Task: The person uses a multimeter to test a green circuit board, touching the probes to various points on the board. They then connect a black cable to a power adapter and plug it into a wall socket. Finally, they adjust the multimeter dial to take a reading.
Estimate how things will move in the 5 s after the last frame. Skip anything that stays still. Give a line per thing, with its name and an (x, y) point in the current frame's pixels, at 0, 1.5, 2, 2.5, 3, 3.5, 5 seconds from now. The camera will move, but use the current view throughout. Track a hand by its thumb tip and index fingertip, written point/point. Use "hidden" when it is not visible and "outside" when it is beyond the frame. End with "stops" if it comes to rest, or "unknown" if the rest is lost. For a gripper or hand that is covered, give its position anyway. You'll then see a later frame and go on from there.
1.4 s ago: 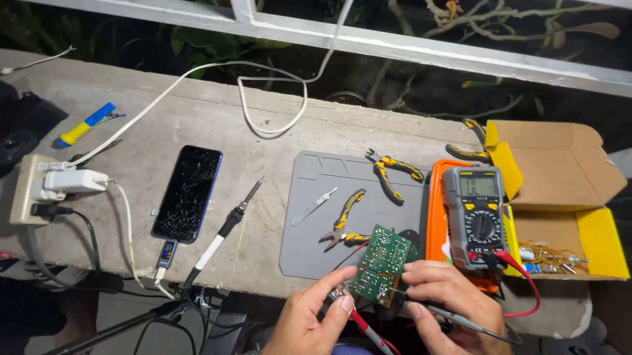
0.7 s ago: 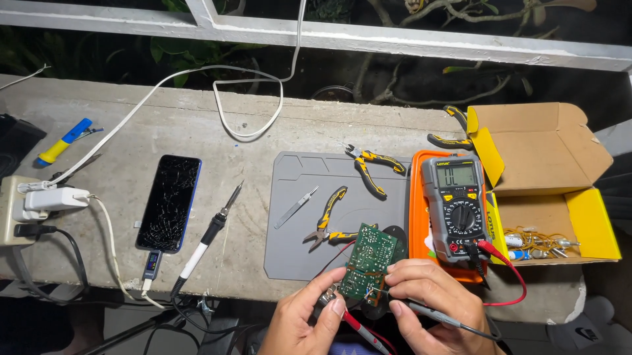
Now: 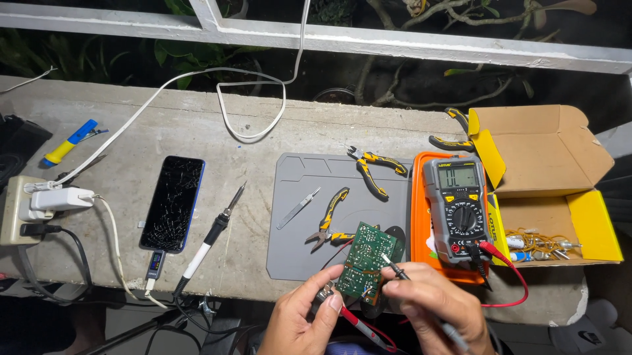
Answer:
black multimeter probe: (433, 314) (410, 314) (427, 314) (424, 312) (418, 315) (435, 319) (398, 321)
right hand: (408, 306)/(387, 289) (408, 321)/(395, 284) (390, 300)/(389, 300) (386, 295)/(385, 294) (385, 297)/(384, 296) (404, 300)/(396, 290) (368, 325)/(373, 317)

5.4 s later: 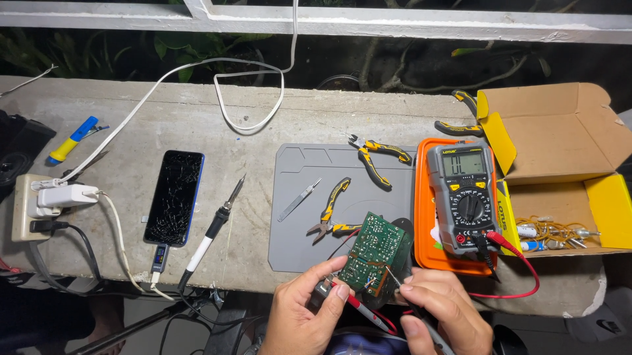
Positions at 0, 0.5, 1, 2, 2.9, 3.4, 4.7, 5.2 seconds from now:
green circuit board with black panel: (374, 253) (374, 253) (374, 253) (352, 242) stops
black multimeter probe: (421, 315) (422, 315) (419, 316) (383, 313) (394, 319) (408, 319) (414, 293) (397, 293)
red multimeter probe: (364, 311) (364, 310) (363, 311) (326, 285) (353, 284) (365, 284) (378, 250) (361, 256)
black power cord with plug: (323, 290) (322, 290) (320, 290) (293, 268) (316, 292) (290, 267) (300, 284) (322, 292)
left hand: (345, 288)/(347, 261) (343, 287)/(347, 261) (342, 286)/(345, 259) (313, 261)/(316, 239) (309, 292)/(337, 267) (278, 259)/(296, 240) (321, 281)/(313, 273) (335, 289)/(334, 274)
right hand: (406, 312)/(402, 288) (389, 291)/(387, 289) (383, 292)/(383, 287) (357, 290)/(345, 275) (360, 298)/(360, 294) (372, 297)/(372, 293) (373, 274)/(386, 260) (363, 276)/(369, 264)

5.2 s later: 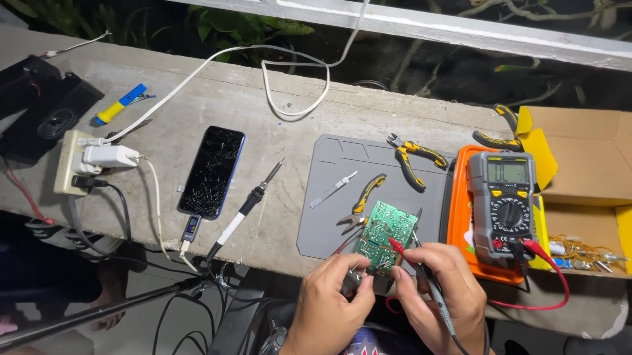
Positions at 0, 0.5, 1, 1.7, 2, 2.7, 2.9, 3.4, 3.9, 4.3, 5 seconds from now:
black multimeter probe: (433, 288) (446, 292) (430, 290) (413, 315) (405, 321) (389, 324) (389, 323) (398, 330) (433, 253) (440, 262) (425, 261)
red multimeter probe: (399, 248) (406, 258) (391, 254) (373, 283) (366, 293) (355, 295) (353, 294) (352, 295) (363, 304) (377, 311) (378, 311)
black power cord with plug: (353, 281) (377, 294) (358, 294) (333, 273) (333, 272) (332, 273) (331, 273) (328, 277) (335, 279) (351, 284) (351, 284)
left hand: (366, 279)/(367, 264) (377, 283)/(377, 283) (372, 280)/(366, 289) (347, 277)/(347, 252) (346, 280)/(351, 251) (345, 279)/(351, 260) (343, 275)/(349, 261) (340, 274)/(350, 263) (349, 276)/(360, 267) (366, 281)/(375, 271) (367, 280)/(375, 269)
right hand: (398, 268)/(407, 257) (407, 271)/(416, 261) (391, 270)/(397, 259) (388, 301)/(382, 296) (379, 306)/(376, 306) (363, 307)/(358, 309) (360, 307)/(354, 309) (366, 304)/(361, 304) (388, 256)/(376, 244) (401, 265)/(402, 262) (391, 267)/(398, 266)

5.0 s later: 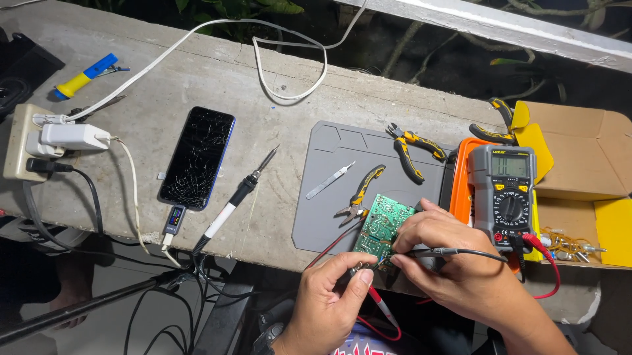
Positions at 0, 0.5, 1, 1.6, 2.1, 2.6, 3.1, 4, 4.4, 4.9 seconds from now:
black multimeter probe: (431, 252) (467, 290) (400, 317) (400, 312) (425, 261) (432, 256) stops
red multimeter probe: (380, 304) (374, 299) (369, 298) (366, 296) (355, 306) (366, 309) (377, 308) stops
black power cord with plug: (352, 276) (345, 268) (344, 274) (340, 277) (329, 273) (347, 278) (355, 276) stops
left hand: (368, 272)/(376, 261) (357, 267)/(366, 257) (359, 278)/(364, 257) (358, 277)/(360, 263) (347, 271)/(350, 260) (365, 277)/(367, 266) (373, 276)/(374, 265) stops
right hand: (395, 259)/(402, 258) (424, 283)/(419, 285) (374, 308)/(369, 294) (375, 304)/(368, 294) (395, 252)/(382, 239) (409, 260)/(413, 256) (414, 259)/(417, 258) (410, 260)/(414, 260) stops

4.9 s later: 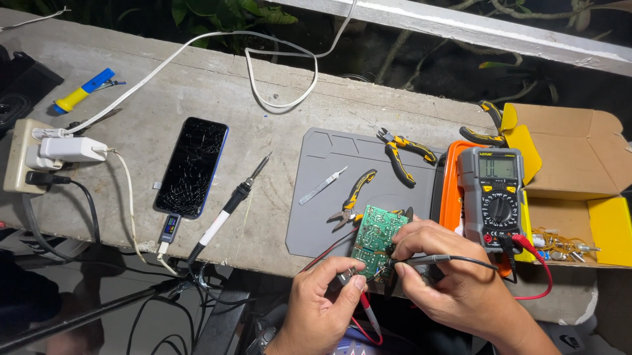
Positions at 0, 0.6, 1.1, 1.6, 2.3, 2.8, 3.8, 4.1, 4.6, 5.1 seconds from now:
black multimeter probe: (424, 259) (429, 263) (411, 330) outside hidden hidden hidden hidden hidden hidden
red multimeter probe: (368, 311) (362, 310) (371, 331) outside (451, 342) outside stops
black power cord with plug: (344, 279) (336, 277) (325, 304) (320, 305) (292, 319) (229, 338) outside outside outside outside
left hand: (362, 279)/(364, 269) (354, 277)/(356, 266) (362, 303)/(350, 301) (351, 315)/(347, 288) (313, 327)/(312, 289) (249, 343)/(255, 294) (139, 323)/(156, 312) (205, 302)/(219, 280) (244, 334)/(243, 284) (263, 326)/(284, 293)
right hand: (400, 261)/(401, 260) (401, 268)/(399, 263) (361, 330)/(374, 296) outside/(425, 354) outside/(458, 335) outside outside outside (479, 335)/(467, 341) (455, 343)/(444, 349)

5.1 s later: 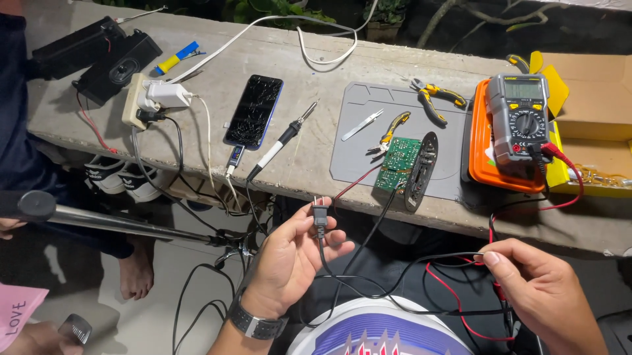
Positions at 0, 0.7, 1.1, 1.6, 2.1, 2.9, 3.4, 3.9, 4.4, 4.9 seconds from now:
black power cord with plug: (355, 289) (405, 272) (421, 245) (407, 240) (360, 191) (461, 246) (420, 238) (406, 245) (404, 258) (402, 256)
left hand: (311, 220)/(328, 202) (323, 244)/(306, 209) (383, 266)/(379, 232) (338, 234)/(347, 234) (239, 204)/(250, 199) (454, 250)/(458, 236) (400, 237)/(404, 237) (392, 239)/(399, 242) (398, 249)/(404, 260) (393, 248)/(396, 270)
right hand: (487, 257)/(478, 265) (538, 248)/(519, 251) (538, 248)/(514, 250) (494, 270)/(483, 262) (488, 244)/(473, 235) (470, 238)/(472, 267) (446, 231)/(433, 239) (420, 242)/(411, 251) (409, 254)/(404, 264) (407, 250)/(404, 264)

